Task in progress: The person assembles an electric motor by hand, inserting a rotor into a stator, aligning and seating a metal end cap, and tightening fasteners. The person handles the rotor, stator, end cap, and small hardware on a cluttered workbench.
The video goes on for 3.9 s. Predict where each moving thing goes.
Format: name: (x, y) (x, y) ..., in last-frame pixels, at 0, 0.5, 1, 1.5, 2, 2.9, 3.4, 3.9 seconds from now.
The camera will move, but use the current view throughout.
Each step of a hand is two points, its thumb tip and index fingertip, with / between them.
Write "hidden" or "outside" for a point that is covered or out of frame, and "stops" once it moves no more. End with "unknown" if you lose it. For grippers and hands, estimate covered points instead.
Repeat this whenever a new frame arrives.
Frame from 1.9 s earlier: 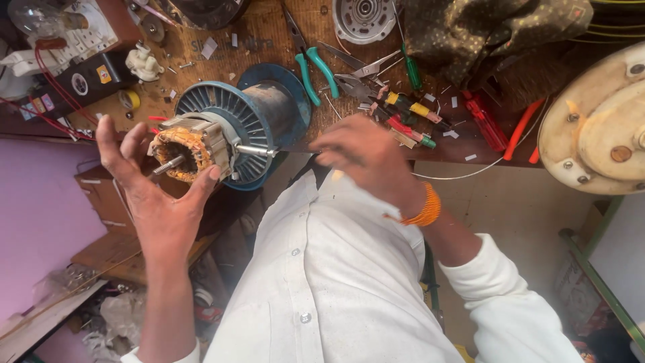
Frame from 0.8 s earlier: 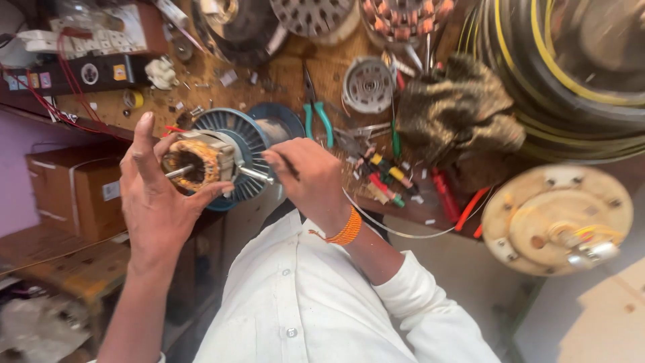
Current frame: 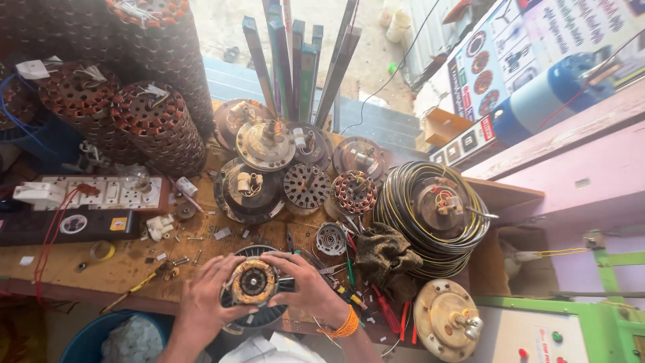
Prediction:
copper-wound motor stator with rotor shaft: (253, 281) (243, 298) (248, 303) (247, 307) (246, 302) (258, 291) stops
left hand: (254, 311)/(239, 254) (216, 335)/(188, 290) outside/(143, 345) (183, 329)/(179, 323) (194, 332)/(196, 326) (230, 301)/(220, 288) (253, 290)/(253, 269) (255, 293)/(252, 273)
right hand: (269, 309)/(264, 257) (257, 306)/(248, 293) (255, 307)/(250, 299) (252, 315)/(249, 292) (263, 312)/(249, 292) (339, 324)/(334, 326) (340, 318)/(335, 321) (341, 318)/(336, 321)

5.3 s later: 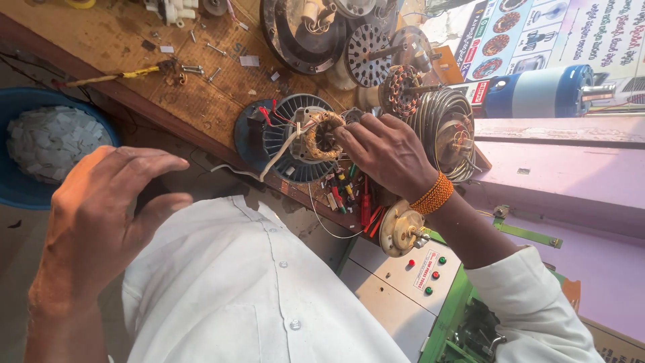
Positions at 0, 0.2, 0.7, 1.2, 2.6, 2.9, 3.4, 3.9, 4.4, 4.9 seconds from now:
copper-wound motor stator with rotor shaft: (317, 135) (321, 136) (342, 139) (342, 139) (342, 139) (342, 139) (339, 143) stops
silver perforated motor end cap: (369, 124) (369, 124) (369, 124) (363, 125) (366, 197) (363, 154) (377, 146) (440, 167) (407, 167) (422, 164)
left hand: (195, 197)/(176, 163) (180, 207)/(170, 169) (116, 171)/(114, 165) (217, 230)/(219, 206) (355, 209)/(354, 197) (315, 167)/(310, 148) (309, 143)/(306, 123) (318, 146)/(314, 127) (315, 150)/(314, 128) (313, 146)/(309, 127)
right hand: (351, 142)/(340, 127) (345, 141)/(355, 133) (395, 157)/(399, 157) (371, 148)/(373, 139) (348, 234)/(415, 168) (350, 190)/(408, 125) (392, 184)/(409, 121) (485, 184)/(456, 145) (464, 184)/(424, 151) (453, 191)/(450, 135)

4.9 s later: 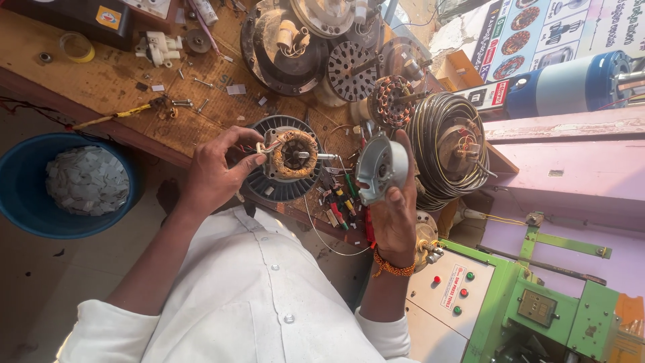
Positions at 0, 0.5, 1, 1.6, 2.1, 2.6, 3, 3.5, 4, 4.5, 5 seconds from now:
copper-wound motor stator with rotor shaft: (292, 154) (291, 152) (291, 152) (291, 152) (289, 160) (281, 161) (280, 161) (276, 165) stops
silver perforated motor end cap: (382, 169) (357, 177) (320, 202) (334, 170) (329, 164) (305, 163) (304, 160) (298, 162) stops
left hand: (266, 159)/(261, 141) (288, 205)/(291, 182) (293, 232)/(301, 216) (251, 143)/(249, 136) (269, 169)/(268, 149) (270, 169)/(268, 149) (271, 170)/(270, 150) (270, 171)/(267, 152) (267, 169)/(263, 136) (283, 198)/(269, 123) (281, 198)/(266, 121)
right hand: (393, 191)/(400, 136) (399, 183)/(367, 159) (290, 258)/(347, 179) (308, 220)/(353, 132) (307, 216)/(344, 125) (291, 214)/(313, 127) (288, 208)/(309, 124) (285, 202)/(299, 127) (288, 204)/(296, 128) (286, 200)/(299, 130) (292, 204)/(302, 131)

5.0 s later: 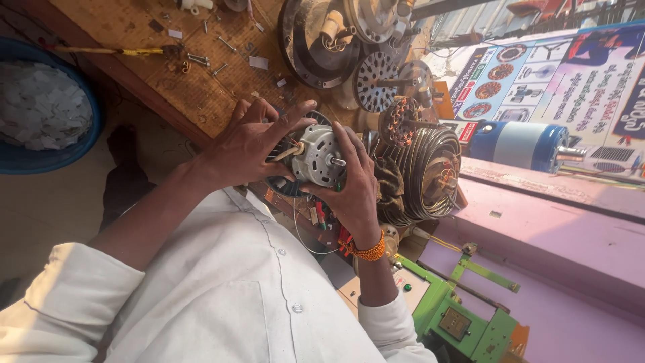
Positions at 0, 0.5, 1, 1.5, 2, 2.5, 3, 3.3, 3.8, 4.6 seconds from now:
copper-wound motor stator with rotor shaft: (298, 154) (314, 160) (309, 159) (308, 164) (300, 158) (306, 158) (307, 160) (308, 162) (302, 159) (308, 160)
left hand: (291, 184)/(310, 105) (315, 189)/(328, 124) (318, 187)/(327, 134) (319, 196)/(328, 135) (315, 178)/(318, 131) (318, 187)/(338, 141) (319, 185)/(337, 142) (319, 190)/(333, 132) (321, 172)/(325, 132) (312, 182)/(333, 138)
right hand: (300, 193)/(337, 126) (329, 178)/(343, 142) (339, 172)/(332, 158) (334, 172)/(332, 166) (324, 171)/(337, 158) (338, 172)/(334, 159) (334, 170)/(334, 163) (330, 170)/(338, 165) (331, 177)/(333, 161) (322, 170)/(333, 160)

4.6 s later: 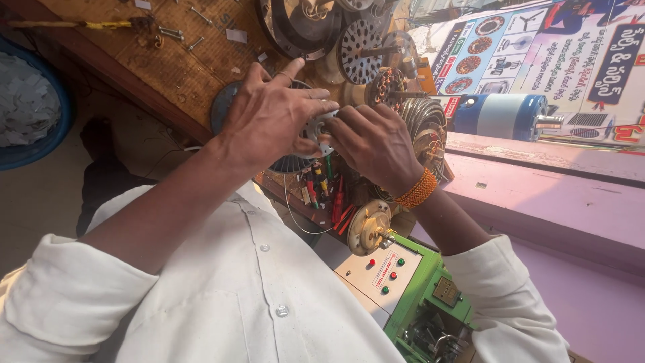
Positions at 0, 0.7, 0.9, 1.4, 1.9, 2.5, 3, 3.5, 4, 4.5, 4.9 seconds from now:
copper-wound motor stator with rotor shaft: (306, 129) (305, 130) (305, 123) (304, 125) (323, 129) (321, 130) (316, 126) (309, 126) (306, 127) (305, 128) (302, 132)
silver perforated motor end cap: (319, 129) (321, 129) (321, 123) (320, 128) (326, 127) (321, 130) (317, 125) (311, 125) (308, 126) (308, 127) (305, 132)
pliers with red, green and yellow taped handles: (314, 183) (314, 183) (314, 183) (314, 183) (314, 183) (314, 183) (357, 169) (352, 146) (383, 119) (326, 179) (334, 182)
left hand: (311, 154)/(331, 105) (316, 150)/(333, 102) (310, 158)/(331, 80) (292, 160)/(315, 72) (270, 147)/(327, 78) (291, 136)/(276, 70) (313, 130)/(290, 74) (305, 131)/(279, 64) (300, 130)/(278, 59) (302, 128)/(272, 52) (300, 129)/(279, 54)
right hand: (323, 139)/(333, 127) (326, 131)/(339, 131) (324, 135)/(338, 104) (298, 169)/(331, 93) (359, 163)/(376, 144) (314, 196)/(343, 164) (365, 196)/(367, 156) (371, 193)/(390, 134) (385, 165)/(406, 107) (335, 205)/(361, 174) (343, 208)/(366, 172)

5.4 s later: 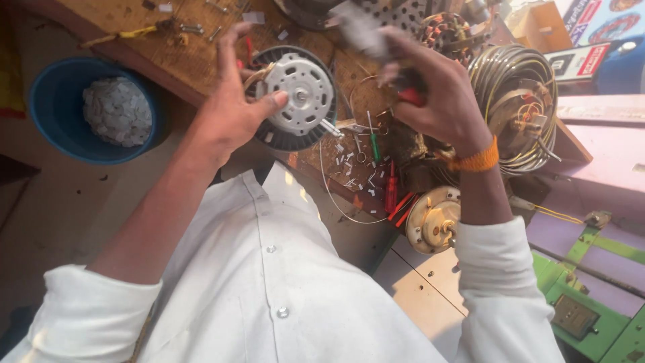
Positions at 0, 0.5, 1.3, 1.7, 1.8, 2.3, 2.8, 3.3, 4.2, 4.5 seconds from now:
copper-wound motor stator with rotor shaft: (291, 97) (290, 95) (284, 102) (289, 100) (287, 98) (297, 95) (296, 93) (296, 93) (277, 85) (276, 87)
silver perforated motor end cap: (297, 95) (297, 92) (299, 99) (305, 98) (305, 96) (312, 95) (314, 94) (313, 93) (289, 86) (289, 88)
pliers with red, green and yellow taped handles: (388, 61) (365, 116) (332, 141) (332, 141) (332, 141) hidden hidden hidden hidden hidden
left hand: (285, 101)/(245, 29) (297, 127)/(282, 46) (289, 126)/(312, 61) (292, 127)/(315, 60) (291, 128)/(315, 58) (295, 122)/(318, 56) (293, 116)/(311, 51) (294, 116)/(310, 55) (264, 121)/(283, 25) (260, 121)/(277, 31)
right hand: (401, 104)/(393, 38) (360, 127)/(375, 100) (315, 99)/(298, 86) (297, 103)/(318, 94) (292, 106)/(308, 90) (303, 93)/(308, 87) (302, 96)/(293, 81) (292, 81)/(311, 95) (299, 98)/(300, 85) (296, 104)/(305, 89)

